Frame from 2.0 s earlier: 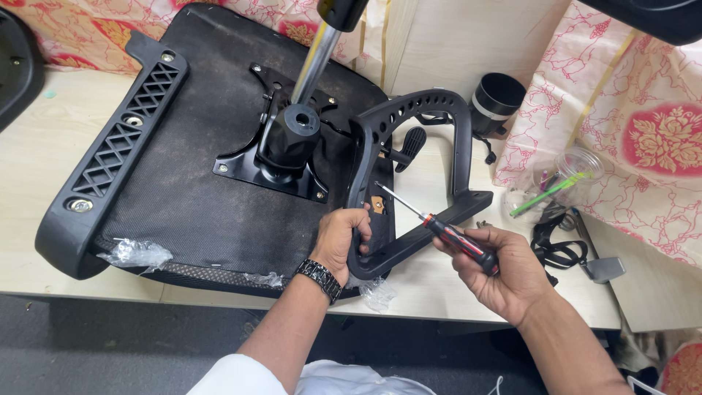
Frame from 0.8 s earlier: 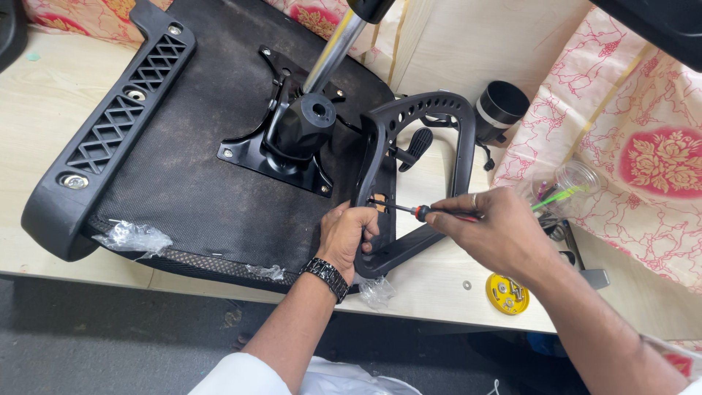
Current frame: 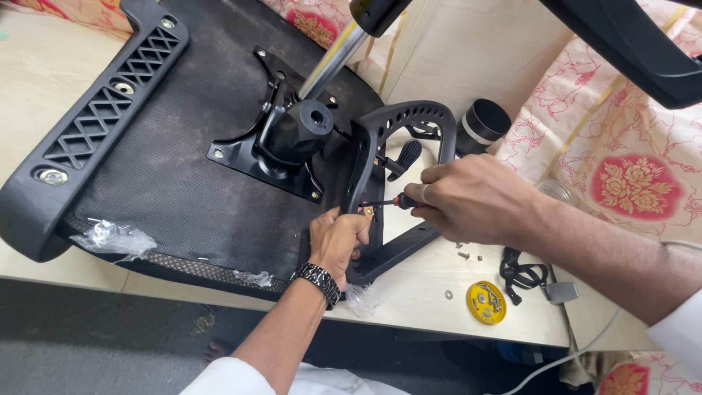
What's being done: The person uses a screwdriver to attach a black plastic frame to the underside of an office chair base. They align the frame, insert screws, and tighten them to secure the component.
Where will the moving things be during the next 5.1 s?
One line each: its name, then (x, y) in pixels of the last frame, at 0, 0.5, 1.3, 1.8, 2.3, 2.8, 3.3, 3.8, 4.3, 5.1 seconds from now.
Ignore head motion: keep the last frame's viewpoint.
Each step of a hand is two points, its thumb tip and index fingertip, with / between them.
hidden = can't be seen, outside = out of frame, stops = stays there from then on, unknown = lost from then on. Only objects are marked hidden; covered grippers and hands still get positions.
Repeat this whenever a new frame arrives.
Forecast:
black plastic loop armrest frame: (360, 170) (361, 166) (360, 168) (361, 166) (364, 167) (368, 171) (358, 177) (342, 188) (354, 179) (358, 178)
red and black screwdriver: (410, 200) (410, 189) (409, 195) (434, 204) (450, 241) (463, 246) (498, 270) (481, 283) (499, 315) (510, 282)
left hand: (364, 232)/(360, 227) (364, 233)/(361, 229) (363, 235)/(361, 229) (367, 230)/(365, 225) (368, 227)/(361, 213) (366, 228)/(367, 224) (353, 242)/(356, 226) (344, 254)/(343, 236) (360, 238)/(355, 221) (358, 237)/(354, 220)
right hand: (416, 215)/(409, 194) (408, 181)/(424, 194) (404, 191)/(424, 196) (438, 211)/(439, 224) (442, 249)/(453, 262) (443, 253)/(460, 269) (468, 271)/(480, 290) (454, 285)/(459, 302) (475, 315)/(475, 330) (486, 296)/(494, 297)

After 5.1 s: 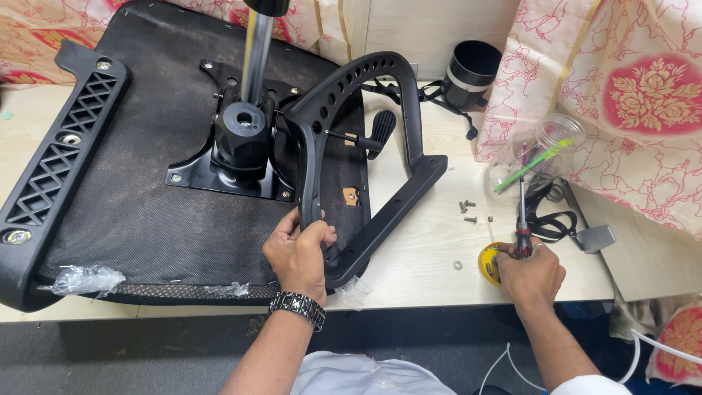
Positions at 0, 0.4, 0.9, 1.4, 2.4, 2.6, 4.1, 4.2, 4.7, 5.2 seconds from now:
red and black screwdriver: (523, 236) (521, 235) (508, 232) (507, 234) (520, 232) (520, 232) (538, 233) (538, 234) (535, 235) (497, 203)
right hand: (499, 257)/(508, 255) (499, 255)/(510, 256) (488, 253)/(499, 259) (485, 255)/(495, 256) (502, 253)/(507, 252) (506, 252)/(514, 252) (502, 258)/(518, 251) (500, 258)/(520, 252) (503, 251)/(512, 245) (455, 231)/(471, 212)

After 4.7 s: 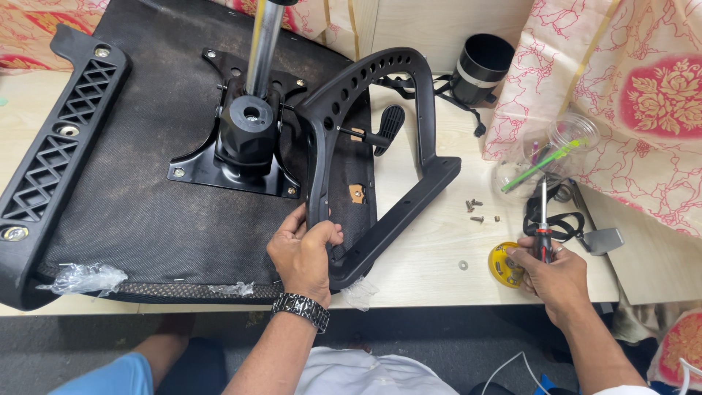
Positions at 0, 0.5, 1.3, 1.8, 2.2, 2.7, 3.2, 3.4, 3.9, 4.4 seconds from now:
red and black screwdriver: (543, 235) (506, 203) (378, 206) (360, 212) (353, 212) stops
left hand: (333, 230)/(321, 203) (333, 231)/(330, 210) (333, 191)/(330, 199) (335, 195)/(332, 198) (331, 197)/(324, 197) stops
right hand: (510, 251)/(519, 245) (463, 231)/(478, 211) (350, 256)/(366, 231) (332, 251)/(341, 233) (329, 252)/(339, 236) (330, 249)/(343, 242) (336, 250)/(339, 240) (334, 251)/(339, 241) (332, 246)/(338, 240) (336, 243)/(344, 236)

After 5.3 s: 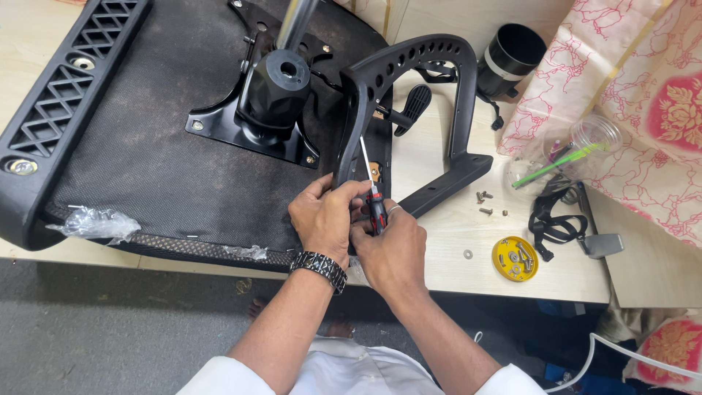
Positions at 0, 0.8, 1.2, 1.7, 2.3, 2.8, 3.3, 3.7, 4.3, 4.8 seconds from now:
left hand: (363, 184)/(348, 175) (362, 187)/(353, 178) (360, 187)/(355, 181) (359, 188)/(354, 182) (358, 189)/(351, 182) (357, 187)/(351, 182) (357, 187)/(349, 179) (356, 185)/(353, 184) (355, 172)/(356, 187) (366, 190)/(364, 191)
right hand: (362, 224)/(366, 221) (356, 228)/(361, 222) (356, 229)/(362, 222) (350, 231)/(363, 224) (357, 229)/(359, 223) (353, 230)/(359, 226) (354, 228)/(360, 223) stops

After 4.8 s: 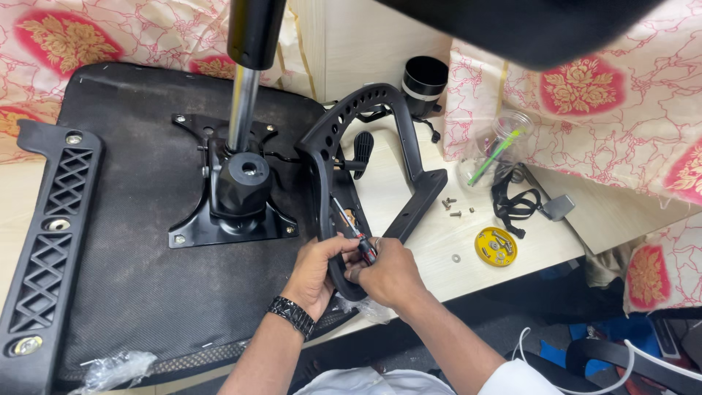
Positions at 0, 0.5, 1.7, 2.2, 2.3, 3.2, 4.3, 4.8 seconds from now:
red and black screwdriver: (362, 241) (356, 237) (362, 239) (362, 240) (363, 242) (427, 247) (404, 292) (405, 288)
left hand: (352, 240)/(350, 240) (345, 250)/(341, 235) (347, 250)/(346, 235) (346, 250)/(345, 233) (346, 250)/(344, 236) (343, 225)/(348, 229) (335, 218)/(346, 228) (335, 219)/(347, 228)
right hand: (348, 274)/(351, 264) (345, 272)/(355, 260) (346, 273)/(361, 262) (346, 272)/(360, 261) (345, 272)/(359, 260) (439, 274)/(444, 250) (418, 290)/(464, 292) (420, 287)/(465, 289)

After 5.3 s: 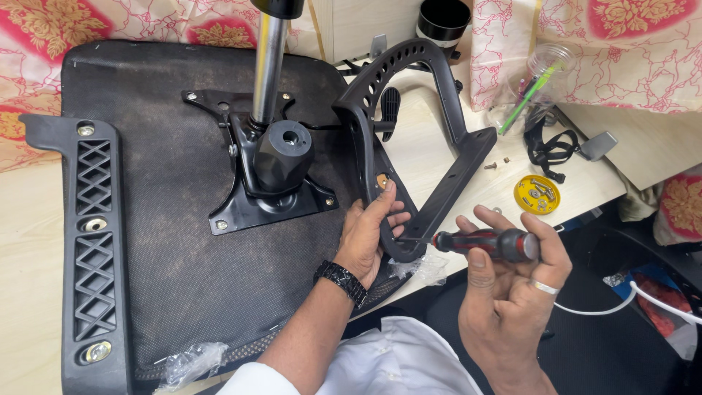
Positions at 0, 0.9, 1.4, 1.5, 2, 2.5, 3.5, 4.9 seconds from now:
red and black screwdriver: (474, 242) (471, 237) (467, 229) (470, 223) (469, 221) (470, 224) (465, 221) (469, 225)
right hand: (474, 253)/(523, 220) (465, 247)/(524, 234) (458, 230)/(529, 222) (467, 224)/(533, 214) (464, 231)/(524, 208) (460, 220)/(522, 208) (460, 234)/(518, 211) (455, 232)/(524, 208)

